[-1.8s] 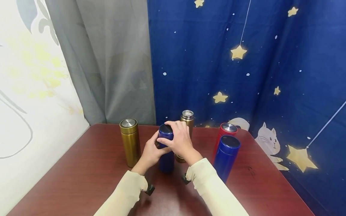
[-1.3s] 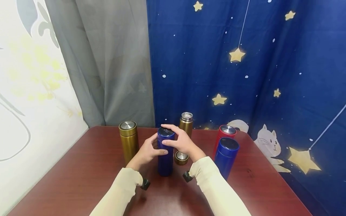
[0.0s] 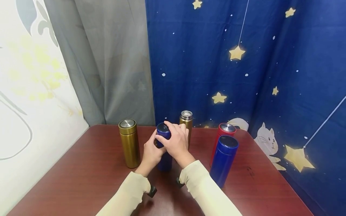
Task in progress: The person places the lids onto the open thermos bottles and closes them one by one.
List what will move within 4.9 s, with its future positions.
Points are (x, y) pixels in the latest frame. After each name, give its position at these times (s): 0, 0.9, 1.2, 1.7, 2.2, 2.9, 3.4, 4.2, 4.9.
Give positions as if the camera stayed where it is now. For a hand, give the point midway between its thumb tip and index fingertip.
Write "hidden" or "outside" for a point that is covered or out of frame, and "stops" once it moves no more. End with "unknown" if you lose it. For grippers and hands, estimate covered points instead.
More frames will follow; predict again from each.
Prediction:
blue thermos bottle: (165, 155) (166, 154) (165, 153) (165, 154) (164, 151) (164, 148) (163, 145) (162, 142) (161, 140)
blue thermos lid: (163, 129) (166, 129) (165, 129) (164, 129) (164, 127) (163, 125) (163, 123) (161, 120) (160, 119)
left hand: (162, 136) (163, 138) (163, 137) (163, 136) (162, 134) (161, 132) (161, 130) (158, 127) (157, 125)
right hand: (157, 129) (159, 130) (158, 129) (157, 128) (161, 126) (168, 137) (172, 142) (174, 153) (176, 157)

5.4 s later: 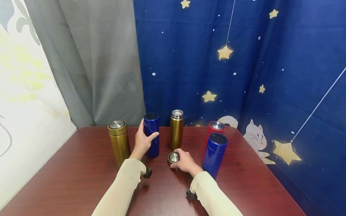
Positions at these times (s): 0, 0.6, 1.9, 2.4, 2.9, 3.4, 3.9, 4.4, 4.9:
gold thermos lid: (174, 158) (176, 160) (177, 157) (181, 153) (184, 151) (186, 147) (187, 145) (189, 143) (190, 139)
left hand: (147, 125) (147, 126) (166, 127) (169, 126) (170, 127) (171, 128) stops
right hand: (169, 160) (171, 160) (173, 156) (177, 152) (181, 148) (184, 146) (186, 143) (188, 141) (190, 139)

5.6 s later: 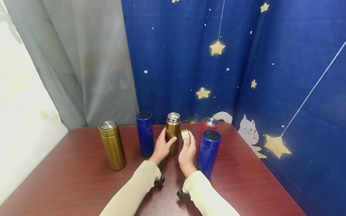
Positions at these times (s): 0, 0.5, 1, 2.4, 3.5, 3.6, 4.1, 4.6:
gold thermos bottle: (173, 134) (173, 137) (172, 139) (172, 145) stops
gold thermos lid: (185, 134) (185, 131) (184, 127) (173, 123) stops
left hand: (168, 132) (169, 135) (169, 138) (169, 142) (170, 130) stops
right hand: (185, 134) (185, 131) (185, 128) (170, 121) (169, 125) stops

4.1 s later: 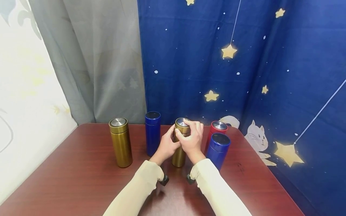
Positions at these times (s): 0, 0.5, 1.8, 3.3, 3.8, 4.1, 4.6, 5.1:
right hand: (177, 125) (176, 124) (189, 127) (183, 123) (189, 130) (183, 124) (187, 130) (180, 125)

